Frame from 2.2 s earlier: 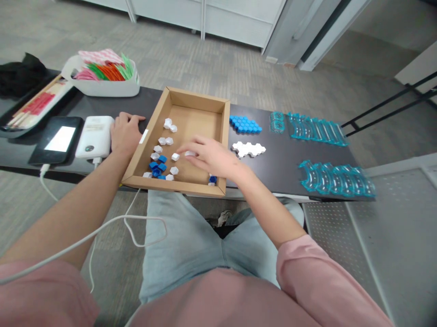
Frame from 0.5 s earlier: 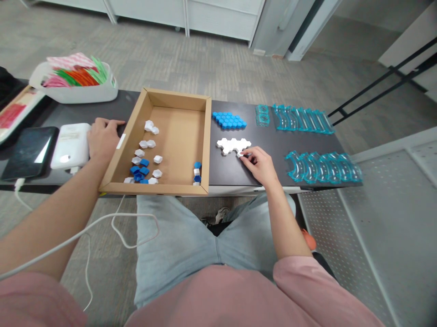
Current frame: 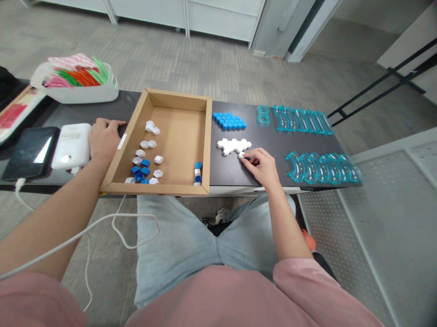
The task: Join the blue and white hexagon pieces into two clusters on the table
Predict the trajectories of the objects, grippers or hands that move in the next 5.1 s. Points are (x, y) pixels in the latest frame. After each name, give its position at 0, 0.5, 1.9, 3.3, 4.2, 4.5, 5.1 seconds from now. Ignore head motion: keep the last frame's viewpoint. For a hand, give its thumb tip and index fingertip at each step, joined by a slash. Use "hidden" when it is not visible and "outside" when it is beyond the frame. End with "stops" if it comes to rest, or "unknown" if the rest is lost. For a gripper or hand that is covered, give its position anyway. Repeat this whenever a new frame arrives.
white hexagon piece: (158, 174) (158, 174) (158, 174) (260, 147) (251, 150) stops
right hand: (240, 158)/(243, 159) (246, 155)/(245, 157) (242, 154)/(246, 148) (257, 148)/(263, 147) (251, 154)/(250, 154) stops

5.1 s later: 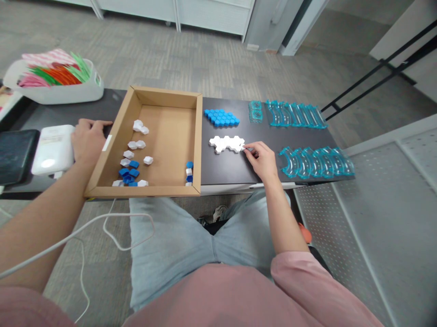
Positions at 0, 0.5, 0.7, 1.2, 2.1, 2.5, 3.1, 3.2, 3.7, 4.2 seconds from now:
white hexagon piece: (148, 160) (148, 160) (148, 160) (148, 160) (162, 141) (184, 143) (208, 146) (207, 149) (209, 148) (213, 146)
left hand: (106, 129)/(108, 123) (109, 128)/(109, 123) (110, 127)/(109, 123) (114, 127)/(111, 124) (115, 127)/(112, 124) (112, 125)/(109, 124) (107, 130)/(105, 124) (108, 129)/(105, 124) (105, 128)/(106, 124) (108, 124)/(106, 124)
right hand: (246, 151)/(241, 150) (245, 151)/(241, 149) (245, 151)/(242, 148) (234, 151)/(231, 150) (160, 144)/(150, 138) (231, 109)/(228, 106) (205, 149)/(211, 148) (204, 153)/(209, 151) (206, 152)/(205, 149) (209, 151)/(207, 148)

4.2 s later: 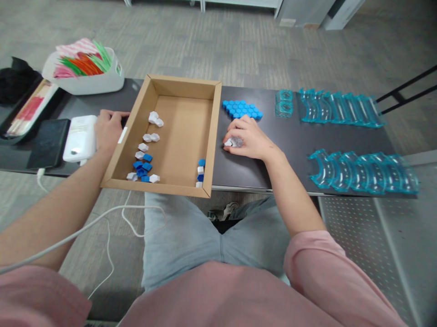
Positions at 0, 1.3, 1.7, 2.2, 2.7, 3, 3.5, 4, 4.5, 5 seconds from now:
white hexagon piece: (154, 178) (154, 178) (154, 178) (154, 178) (154, 178) (154, 178) (159, 175) (229, 136) (249, 154) (248, 152)
left hand: (127, 115)/(127, 115) (129, 116)/(127, 114) (127, 117)/(127, 115) (129, 116)/(128, 114) (129, 116)/(128, 114) (132, 122)/(130, 115) (132, 119)/(133, 114) (134, 119)/(133, 114) (130, 119)/(130, 114) (128, 119)/(128, 114)
right hand: (224, 148)/(223, 144) (233, 153)/(231, 137) (236, 152)/(232, 135) (236, 151)/(233, 132) (239, 142)/(235, 126) (235, 127)/(235, 125) (158, 176)/(153, 181) (222, 144)/(222, 137) (247, 158)/(247, 157) (251, 157)/(246, 158)

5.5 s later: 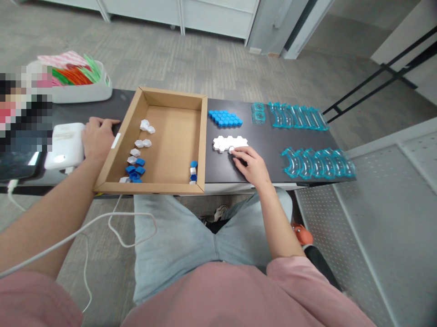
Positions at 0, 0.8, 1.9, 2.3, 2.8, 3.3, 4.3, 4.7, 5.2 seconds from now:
blue hexagon piece: hidden hidden (193, 165) (190, 156) (185, 145) (204, 132) (230, 113) stops
white hexagon piece: (193, 171) (193, 171) (193, 171) (192, 159) (180, 156) stops
right hand: (234, 158)/(227, 154) (233, 158)/(226, 153) (194, 167)/(189, 168) (191, 158)/(190, 152) (187, 146)/(185, 146) (230, 104)/(230, 103) (227, 112)/(229, 112) stops

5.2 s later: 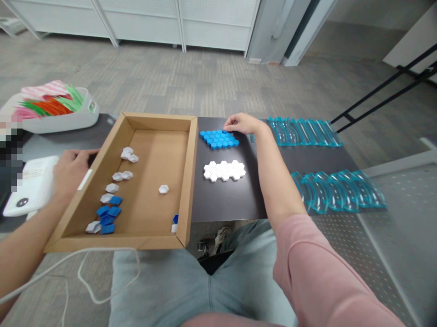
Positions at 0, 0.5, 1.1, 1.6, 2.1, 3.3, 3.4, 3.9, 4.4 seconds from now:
white hexagon piece: (164, 189) (164, 189) (164, 189) (164, 189) (164, 189) (220, 182) (220, 181) (222, 178) (222, 178)
right hand: (222, 132)/(225, 131) (222, 132)/(226, 131) (221, 133)/(225, 131) (220, 127)/(226, 125) (164, 176)/(162, 173) (218, 188)/(219, 188) (219, 186)/(220, 187) (222, 183)/(221, 184) (222, 183)/(221, 182)

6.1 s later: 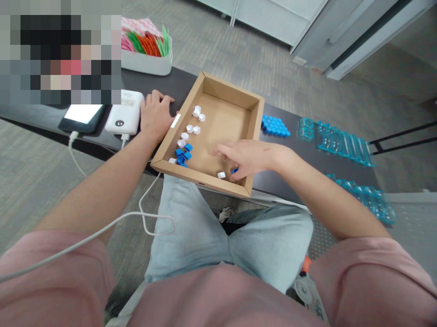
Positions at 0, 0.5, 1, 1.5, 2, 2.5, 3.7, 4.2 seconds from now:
blue hexagon piece: (234, 171) hidden hidden hidden hidden (231, 157) (316, 117) (286, 126)
white hexagon piece: (221, 174) (221, 174) (221, 174) (201, 144) hidden hidden hidden hidden
white hexagon piece: (172, 161) (172, 161) (172, 161) (172, 161) (182, 152) hidden hidden hidden
bunch of blue hexagon pieces: (183, 155) (183, 155) (183, 155) (185, 150) (189, 144) (202, 134) (200, 130) (200, 130)
left hand: (182, 115)/(173, 103) (182, 109)/(173, 102) (182, 107)/(173, 102) (180, 109)/(173, 102) (179, 108)/(174, 103) (178, 112)/(175, 103) (173, 112)/(168, 102) (167, 112)/(163, 101)
right hand: (232, 173)/(212, 157) (229, 173)/(208, 153) (208, 153)/(197, 150) (199, 152)/(177, 152) (201, 154)/(186, 151) (205, 143)/(199, 137) (311, 116)/(319, 118) (285, 125)/(285, 126)

